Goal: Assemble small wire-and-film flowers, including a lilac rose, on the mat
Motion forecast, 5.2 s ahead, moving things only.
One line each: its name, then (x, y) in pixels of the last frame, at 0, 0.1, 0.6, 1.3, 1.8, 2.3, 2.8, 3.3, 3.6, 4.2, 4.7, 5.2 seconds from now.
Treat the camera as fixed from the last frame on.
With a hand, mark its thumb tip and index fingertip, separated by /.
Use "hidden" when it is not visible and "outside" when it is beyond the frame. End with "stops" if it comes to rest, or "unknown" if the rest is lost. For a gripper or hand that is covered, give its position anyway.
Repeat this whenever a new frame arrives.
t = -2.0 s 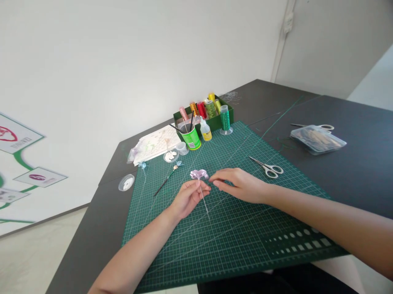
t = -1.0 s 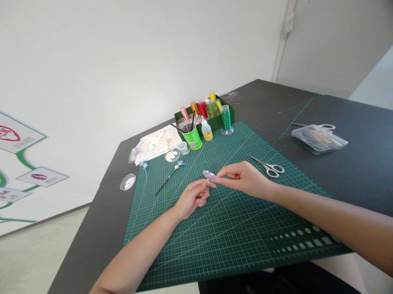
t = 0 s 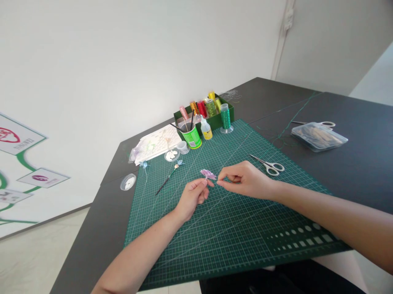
lilac rose on wire stem: (208, 175) (206, 174) (203, 173) (203, 174) (212, 182) (223, 195) (208, 180) (203, 175) (203, 176) (220, 190) (224, 195) (206, 178)
thin green thread: (216, 182) (217, 183) (212, 178) (212, 180) (215, 178) (216, 175) (217, 181) (215, 184) (215, 184) (213, 174) (213, 173) (214, 190)
left hand: (209, 179)/(214, 187) (207, 178)/(212, 185) (205, 178)/(210, 185) (204, 178)/(209, 185) (207, 186)/(211, 194) (215, 197)/(214, 207) (204, 186)/(209, 193) (200, 180)/(206, 182) (201, 180)/(203, 182) (213, 192)/(217, 195) (217, 197)/(219, 198) (203, 184)/(205, 185)
right hand: (218, 182)/(222, 187) (218, 184)/(226, 190) (218, 181)/(204, 173) (214, 180)/(215, 184) (215, 181)/(217, 184) (217, 175)/(220, 179) (217, 180)/(218, 186) (218, 185)/(218, 191) (218, 184)/(217, 189) (217, 172)/(211, 177) (215, 173)/(213, 176) (216, 190)/(218, 195)

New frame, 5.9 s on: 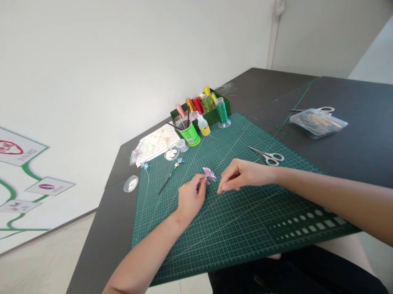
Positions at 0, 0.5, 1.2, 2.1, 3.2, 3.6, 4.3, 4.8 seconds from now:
lilac rose on wire stem: (209, 175) (222, 186) (225, 188) (207, 174) (200, 168) stops
thin green thread: (217, 193) (215, 182) (212, 170) (215, 185) (219, 157) (216, 162) (211, 178) (211, 179)
left hand: (205, 180)/(208, 179) (215, 187)/(219, 186) (219, 191)/(221, 190) (205, 180)/(206, 181) (202, 172)/(199, 174) stops

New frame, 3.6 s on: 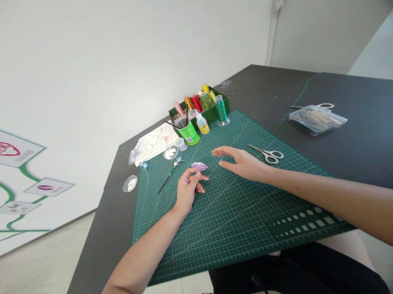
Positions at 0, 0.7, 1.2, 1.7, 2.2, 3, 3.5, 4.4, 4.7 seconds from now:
lilac rose on wire stem: (199, 167) (200, 167) (200, 167) (196, 169) (189, 215) (196, 192) (200, 178) (200, 172) (200, 172)
thin green thread: (215, 161) (211, 177) (210, 178) (212, 180) (214, 203) (217, 211) (210, 179) (213, 185) (215, 170)
left hand: (202, 171)/(199, 173) (203, 171)/(200, 173) (203, 172)/(200, 173) (199, 175)/(195, 176) (188, 220)/(189, 222) unknown
right hand: (219, 163)/(210, 155) (213, 177)/(206, 177) (214, 179)/(209, 181) (212, 178)/(213, 183) (214, 200)/(217, 206) (216, 207)/(219, 214) (213, 180)/(205, 181) (215, 183)/(222, 191) (219, 171)/(216, 169)

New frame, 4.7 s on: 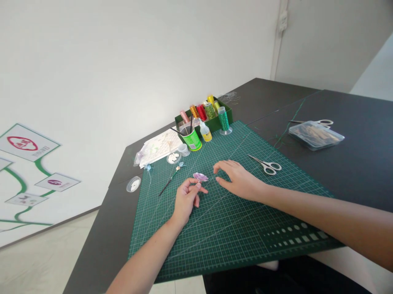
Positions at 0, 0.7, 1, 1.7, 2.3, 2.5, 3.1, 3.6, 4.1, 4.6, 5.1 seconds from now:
lilac rose on wire stem: (200, 177) (202, 179) (203, 175) (213, 187) (228, 206) (226, 204) (214, 190) (199, 176) (205, 179) (218, 189) (229, 200)
thin green thread: (214, 176) (211, 189) (213, 185) (213, 190) (212, 183) (212, 182) (221, 178) (220, 199) (224, 202) (221, 196) (214, 185)
left hand: (202, 182)/(199, 184) (203, 184)/(202, 185) (204, 179)/(204, 180) (212, 191)/(212, 193) (226, 210)/(226, 213) (226, 210)/(224, 213) (213, 194)/(213, 198) (198, 180)/(201, 184) (202, 183)/(205, 187) (211, 192)/(214, 194) (221, 202)/(222, 202)
right hand: (219, 178)/(215, 176) (211, 192)/(205, 176) (211, 185)/(210, 180) (212, 192)/(215, 197) (212, 183)/(211, 184) (213, 183)/(212, 183) (215, 184)/(217, 187) (218, 199)/(225, 202) (222, 202)/(227, 205) (221, 193)/(223, 196) (214, 178)/(214, 182)

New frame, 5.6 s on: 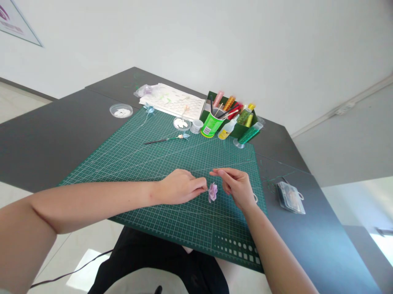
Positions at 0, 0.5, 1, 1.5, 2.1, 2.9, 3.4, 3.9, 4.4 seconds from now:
lilac rose on wire stem: (212, 192) (208, 172) (205, 168) (203, 162) (202, 161) (209, 188) (211, 194) (213, 184) (202, 160)
thin green thread: (210, 174) (214, 175) (209, 179) (225, 162) (206, 175) (207, 178) (207, 173) (208, 175) (206, 180)
left hand: (205, 189)/(202, 189) (202, 176)/(201, 175) (202, 173)/(202, 173) (202, 167)/(199, 168) (201, 167)/(198, 167) (202, 189)/(202, 192) (203, 196)/(203, 199) (206, 188)/(205, 188) (200, 165)/(197, 169)
right hand: (217, 170)/(212, 171) (211, 173)/(209, 178) (213, 171)/(209, 177) (227, 163)/(225, 161) (206, 179)/(199, 173) (212, 182)/(206, 179) (212, 176)/(206, 173) (210, 177)/(205, 177) (206, 181)/(204, 185)

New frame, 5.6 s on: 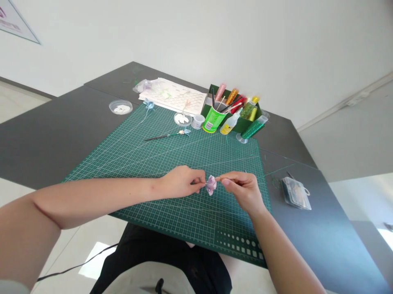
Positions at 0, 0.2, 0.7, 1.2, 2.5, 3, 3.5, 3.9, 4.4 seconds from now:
lilac rose on wire stem: (211, 185) (212, 190) (215, 194) (216, 191) (208, 165) (203, 155) (203, 155) (204, 156) (206, 160)
thin green thread: (217, 180) (214, 174) (213, 167) (213, 167) (208, 177) (235, 158) (217, 164) (206, 173) (208, 174)
left hand: (204, 185)/(203, 188) (203, 188)/(202, 190) (206, 189)/(204, 190) (208, 188)/(205, 189) (205, 169)/(205, 171) (202, 160)/(200, 162) (202, 161)/(200, 162) (202, 161)/(199, 162) (204, 164)/(201, 166)
right hand: (219, 180)/(214, 181) (218, 175)/(214, 175) (218, 170)/(212, 169) (217, 170)/(212, 169) (211, 179)/(205, 180) (238, 160)/(234, 160) (219, 166)/(215, 161) (208, 175)/(201, 168) (215, 178)/(206, 177)

